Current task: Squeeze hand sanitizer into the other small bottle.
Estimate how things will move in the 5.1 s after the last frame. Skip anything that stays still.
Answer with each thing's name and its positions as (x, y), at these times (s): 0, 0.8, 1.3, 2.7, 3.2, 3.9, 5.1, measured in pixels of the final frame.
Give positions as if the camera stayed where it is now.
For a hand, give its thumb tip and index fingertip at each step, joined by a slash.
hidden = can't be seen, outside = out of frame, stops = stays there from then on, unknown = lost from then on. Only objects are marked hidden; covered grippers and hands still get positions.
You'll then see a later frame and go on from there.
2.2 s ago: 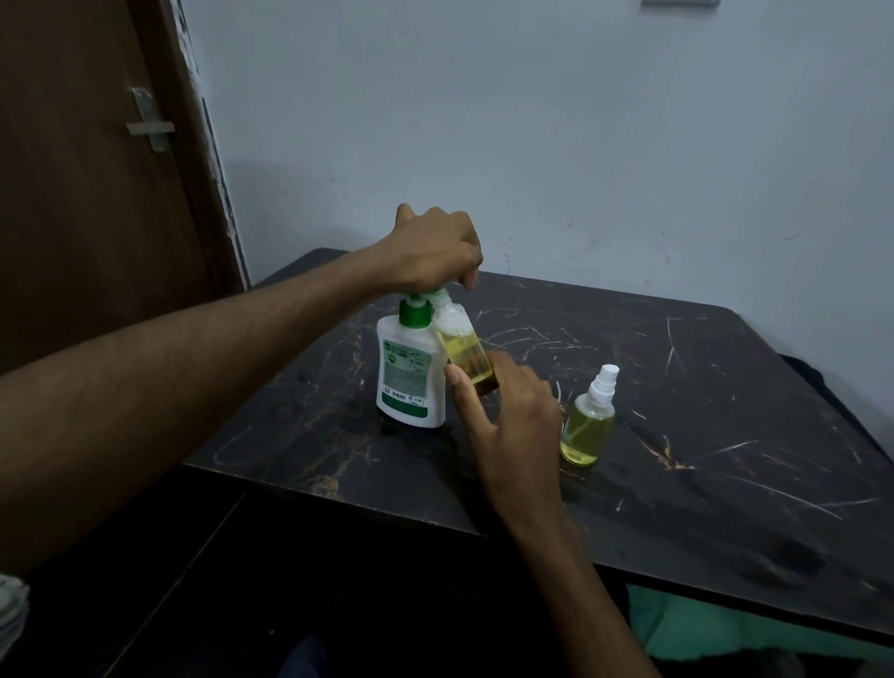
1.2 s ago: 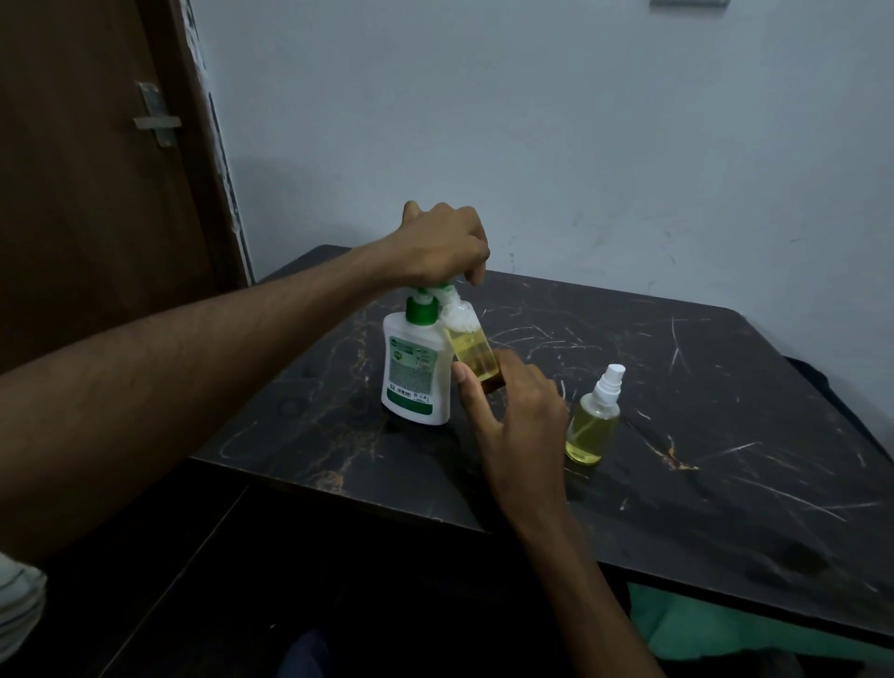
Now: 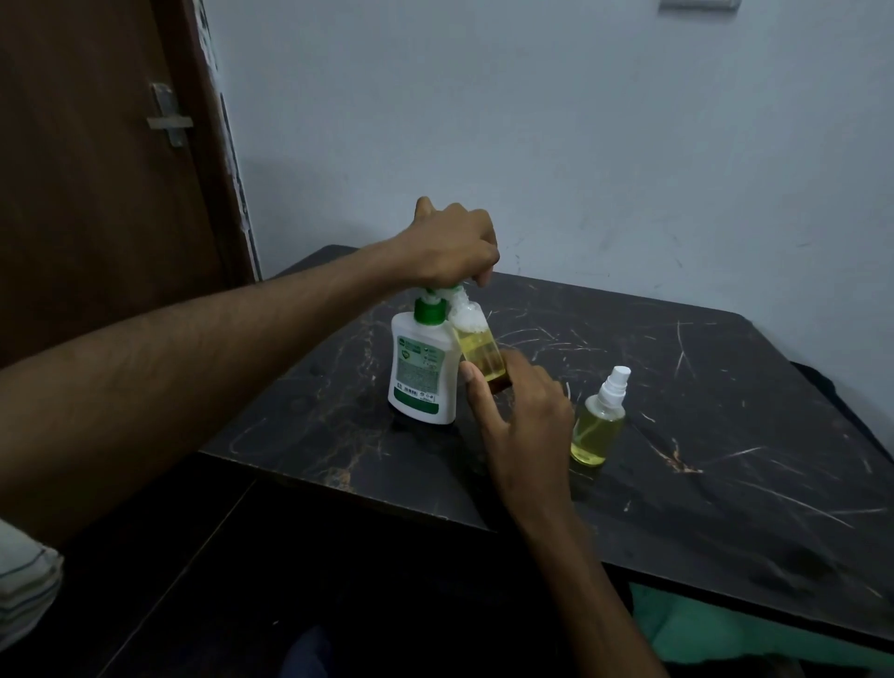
small clear bottle of yellow liquid: (478, 343) (478, 345) (478, 344) (476, 345) (477, 345) (476, 345) (513, 321)
left hand: (484, 264)/(480, 278) (483, 269)/(478, 284) (488, 262)/(480, 278) (488, 265)/(479, 282) (488, 268)/(478, 285) (487, 267)/(479, 288) (430, 215)/(449, 225)
right hand: (473, 362)/(478, 370) (472, 362)/(478, 368) (471, 363)/(479, 372) (471, 363)/(478, 370) (471, 365)/(478, 372) (469, 366)/(480, 365) (518, 341)/(500, 357)

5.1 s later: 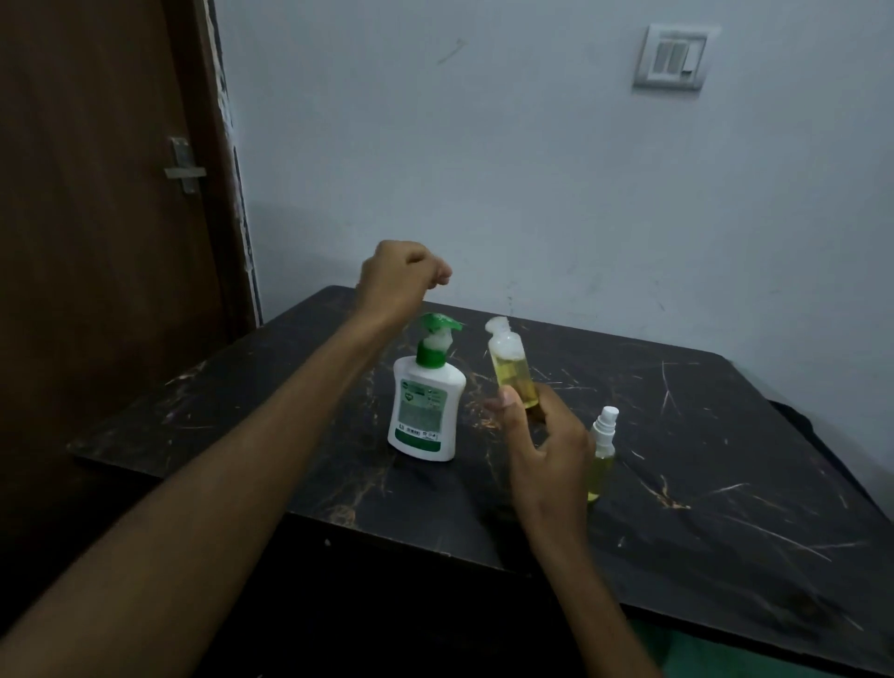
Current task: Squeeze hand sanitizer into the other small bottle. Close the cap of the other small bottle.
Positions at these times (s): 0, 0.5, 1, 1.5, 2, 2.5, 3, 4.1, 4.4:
small clear bottle of yellow liquid: (511, 365) (507, 391) (477, 420) (469, 467) (467, 466) (466, 466) (468, 467) (468, 473) (469, 475)
blue spray cap with dip tube: hidden hidden (547, 462) (547, 462) (538, 463) (529, 464) (520, 465) (460, 426) (462, 434)
left hand: (434, 267)/(451, 275) (476, 408)/(453, 376) (487, 437)/(480, 417) (482, 484)/(475, 456) stops
right hand: (516, 384)/(499, 398) (509, 418)/(483, 423) (478, 468)/(484, 433) (549, 478)/(554, 481) (540, 466)/(551, 450) (544, 462)/(548, 460) (523, 458)/(536, 459) (479, 419)/(446, 412) (472, 439)/(441, 437)

